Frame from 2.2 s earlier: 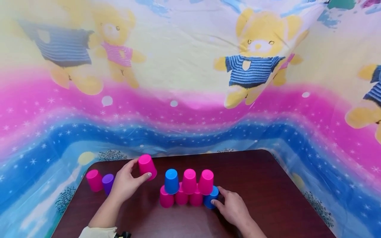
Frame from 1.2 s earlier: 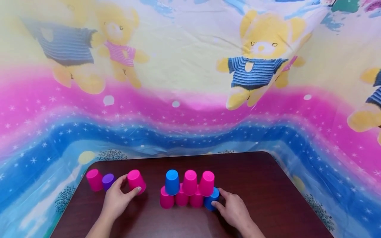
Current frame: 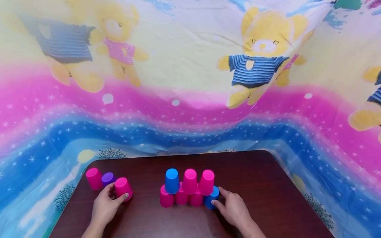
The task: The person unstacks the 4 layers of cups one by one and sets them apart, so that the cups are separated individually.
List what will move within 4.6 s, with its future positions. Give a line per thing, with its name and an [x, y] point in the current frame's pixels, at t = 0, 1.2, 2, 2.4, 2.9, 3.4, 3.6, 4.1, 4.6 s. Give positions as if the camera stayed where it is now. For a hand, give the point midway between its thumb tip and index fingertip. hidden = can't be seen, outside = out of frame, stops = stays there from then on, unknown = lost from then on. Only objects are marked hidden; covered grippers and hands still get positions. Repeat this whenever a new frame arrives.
left hand: [122, 189] [118, 190] [117, 180] [126, 176] [143, 178] [160, 179] [164, 178] [171, 178] [173, 179]

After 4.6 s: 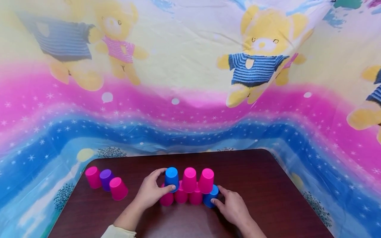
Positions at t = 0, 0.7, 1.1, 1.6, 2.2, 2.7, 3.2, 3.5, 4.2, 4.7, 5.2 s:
blue plastic cup: [172, 179] [168, 179] [162, 179] [154, 182] [142, 187] [130, 192] [120, 199] [114, 200] [100, 202] [92, 203] [86, 197]
left hand: [173, 178] [169, 177] [162, 177] [153, 179] [141, 186] [129, 191] [119, 196] [113, 198] [98, 201] [90, 201] [83, 197]

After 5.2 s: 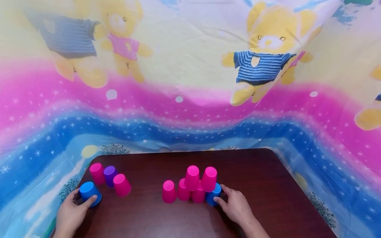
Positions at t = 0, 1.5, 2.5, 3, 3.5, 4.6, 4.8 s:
left hand: [88, 193] [110, 176] [166, 173] [178, 173] [184, 175] [191, 178] [192, 178]

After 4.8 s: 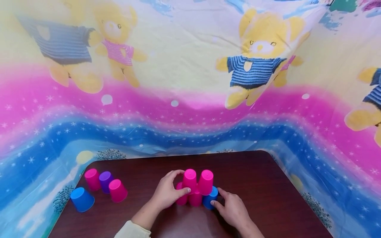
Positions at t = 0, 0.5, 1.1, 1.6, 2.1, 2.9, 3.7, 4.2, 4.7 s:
pink plastic cup: [189, 180] [189, 180] [182, 181] [178, 181] [172, 181] [158, 184] [143, 188] [135, 194] [125, 198]
left hand: [189, 181] [190, 180] [183, 181] [179, 181] [173, 182] [158, 185] [141, 189] [133, 195] [124, 198]

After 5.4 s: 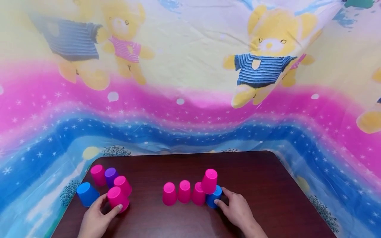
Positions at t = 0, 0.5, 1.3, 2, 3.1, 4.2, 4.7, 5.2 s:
pink plastic cup: [118, 199] [113, 200] [109, 200] stops
left hand: [117, 199] [111, 201] [107, 201] [106, 202] [107, 190] [147, 176] [165, 175] [182, 175]

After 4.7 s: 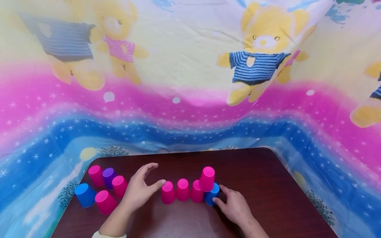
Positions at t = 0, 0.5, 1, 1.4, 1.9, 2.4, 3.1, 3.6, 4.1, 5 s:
pink plastic cup: [207, 179] [207, 179] [207, 179] [207, 179] [207, 179] [207, 179] [205, 178] [192, 177] [166, 183] [138, 198]
left hand: [163, 173] [179, 173] [190, 174] [196, 174] [205, 175] [210, 176] [207, 175] [193, 175] [166, 181] [137, 195]

